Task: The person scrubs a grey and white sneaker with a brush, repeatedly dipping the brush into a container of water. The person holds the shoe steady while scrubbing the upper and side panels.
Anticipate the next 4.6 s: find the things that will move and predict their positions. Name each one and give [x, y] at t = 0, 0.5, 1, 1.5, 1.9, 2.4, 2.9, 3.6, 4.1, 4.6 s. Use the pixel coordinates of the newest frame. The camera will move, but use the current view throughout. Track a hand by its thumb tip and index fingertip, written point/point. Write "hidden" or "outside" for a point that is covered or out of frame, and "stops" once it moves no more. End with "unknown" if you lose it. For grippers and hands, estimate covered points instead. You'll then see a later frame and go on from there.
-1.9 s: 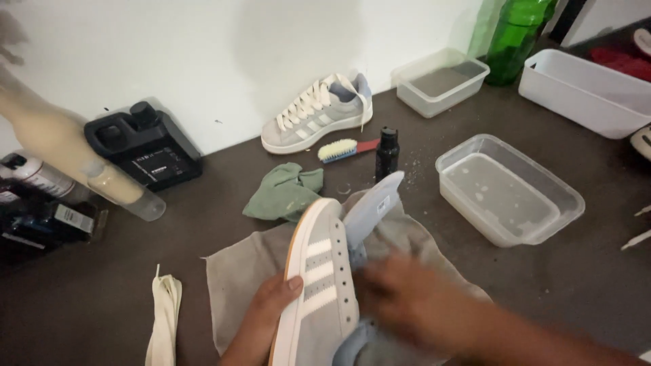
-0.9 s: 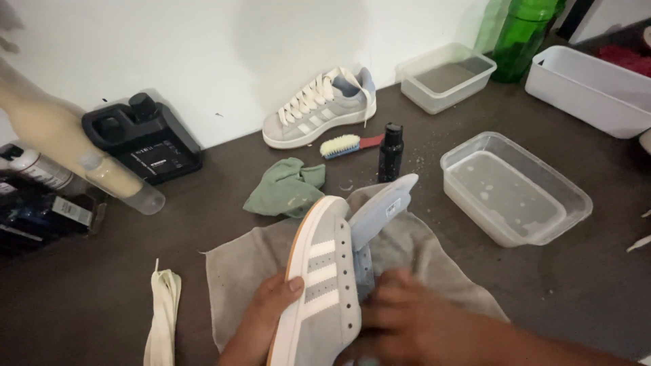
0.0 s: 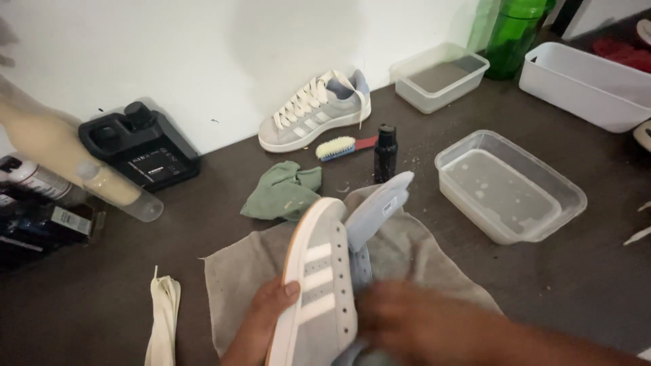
brown wooden brush: hidden hidden [365, 257] [362, 321] [366, 260] hidden hidden hidden hidden [367, 253]
right hand: [368, 340]/[341, 322] [370, 332]/[347, 313] [369, 295]/[339, 271] [357, 339]/[333, 323] [374, 305]/[346, 286] [363, 344]/[340, 333] [355, 333]/[339, 320] [351, 340]/[327, 321] [351, 329]/[328, 307] [370, 291]/[349, 280]

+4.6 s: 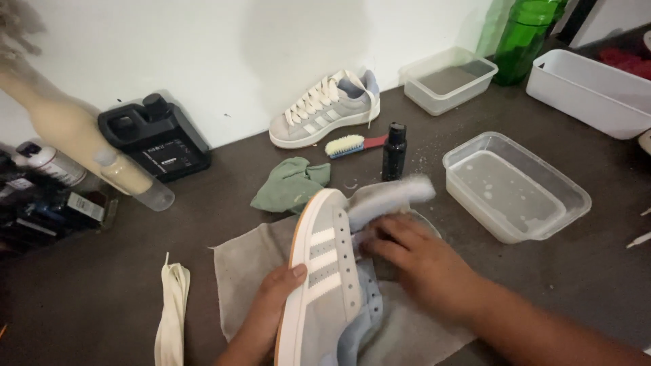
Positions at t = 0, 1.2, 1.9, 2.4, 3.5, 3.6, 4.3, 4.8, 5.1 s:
unlaced grey and white sneaker: [331, 283] [318, 278] [323, 279] [326, 281] [325, 281] [318, 277] [327, 274] stops
brown wooden brush: [376, 245] [417, 245] [394, 263] [373, 274] [364, 325] [375, 306] [504, 167] [507, 163] [527, 155]
left hand: [304, 268]/[327, 264] [286, 260]/[317, 257] [293, 262]/[321, 258] [302, 267]/[323, 259] [300, 264]/[328, 257] [294, 258]/[328, 262] [297, 260]/[324, 256] stops
right hand: [378, 281]/[358, 270] [423, 267]/[418, 226] [394, 294]/[392, 242] [374, 302]/[351, 283] [382, 346]/[352, 327] [398, 320]/[373, 293] [511, 186]/[507, 155] [513, 181]/[515, 153] [534, 172]/[552, 137]

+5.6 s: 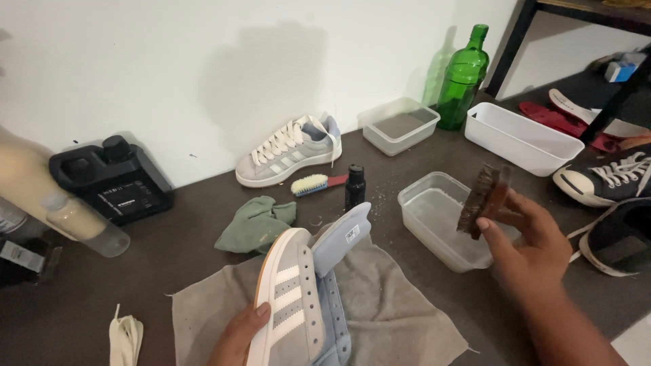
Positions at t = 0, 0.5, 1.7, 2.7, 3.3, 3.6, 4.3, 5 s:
brown wooden brush: [485, 201] [493, 204] [495, 205] stops
left hand: [267, 301]/[288, 296] [263, 300]/[284, 298] [261, 303]/[269, 311] [263, 307]/[269, 317] [261, 302]/[273, 310] [262, 305]/[266, 313] [262, 303]/[272, 312] [263, 304]/[263, 318]
right hand: [483, 222]/[511, 193] [491, 225]/[525, 193] stops

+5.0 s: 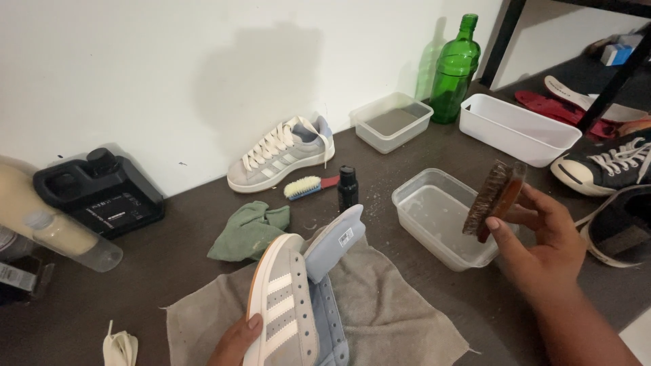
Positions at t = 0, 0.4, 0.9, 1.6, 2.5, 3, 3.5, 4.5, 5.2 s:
brown wooden brush: [495, 200] [495, 200] [496, 200] [496, 199] [497, 199] [499, 199] [342, 310] [336, 291] [334, 309]
left hand: [261, 310]/[263, 324] [259, 310]/[270, 316] [262, 311]/[264, 324] [259, 309]/[267, 319] [262, 313]/[264, 327] [261, 315]/[270, 314] [261, 313]/[285, 311] [267, 318]/[292, 307] [267, 317]/[291, 311]
right hand: [493, 223]/[526, 188] [492, 222]/[527, 188] [492, 221]/[526, 188] [493, 221]/[526, 187] [497, 220]/[526, 187] [497, 225]/[529, 195] [357, 320]/[334, 308] [340, 329]/[323, 307] [327, 342]/[313, 325]

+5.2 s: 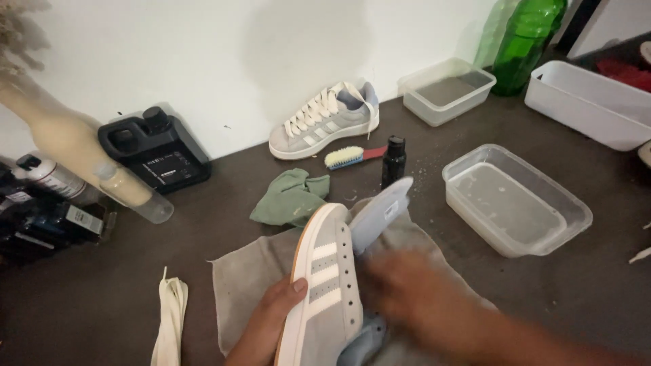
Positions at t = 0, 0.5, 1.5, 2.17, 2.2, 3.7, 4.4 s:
right hand: [366, 313]/[353, 295] [377, 324]/[370, 309] [382, 305]/[359, 292] [372, 326]/[365, 318] [368, 340]/[358, 333] [358, 343]/[354, 343] [384, 315]/[366, 252]

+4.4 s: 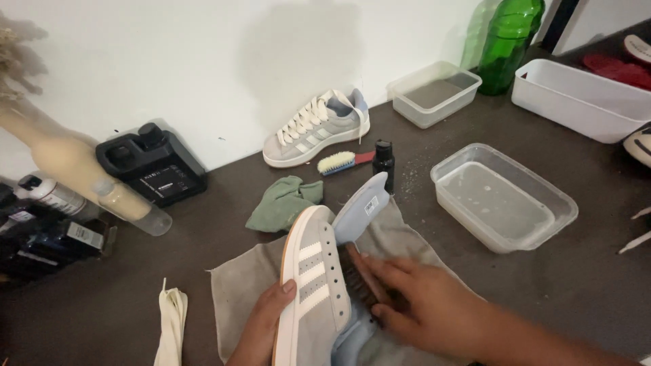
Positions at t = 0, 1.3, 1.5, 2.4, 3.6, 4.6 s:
brown wooden brush: [366, 282] [377, 307] [371, 332] [366, 351] [353, 333] [352, 362]
left hand: [294, 283]/[319, 275] [300, 289]/[327, 289] [297, 291]/[319, 291] [298, 290]/[322, 288] [297, 289]/[317, 278] [300, 291]/[316, 283]
right hand: [378, 315]/[359, 255] [387, 330]/[353, 320] [378, 353]/[381, 340] [374, 362]/[390, 354] [374, 334]/[351, 335] outside

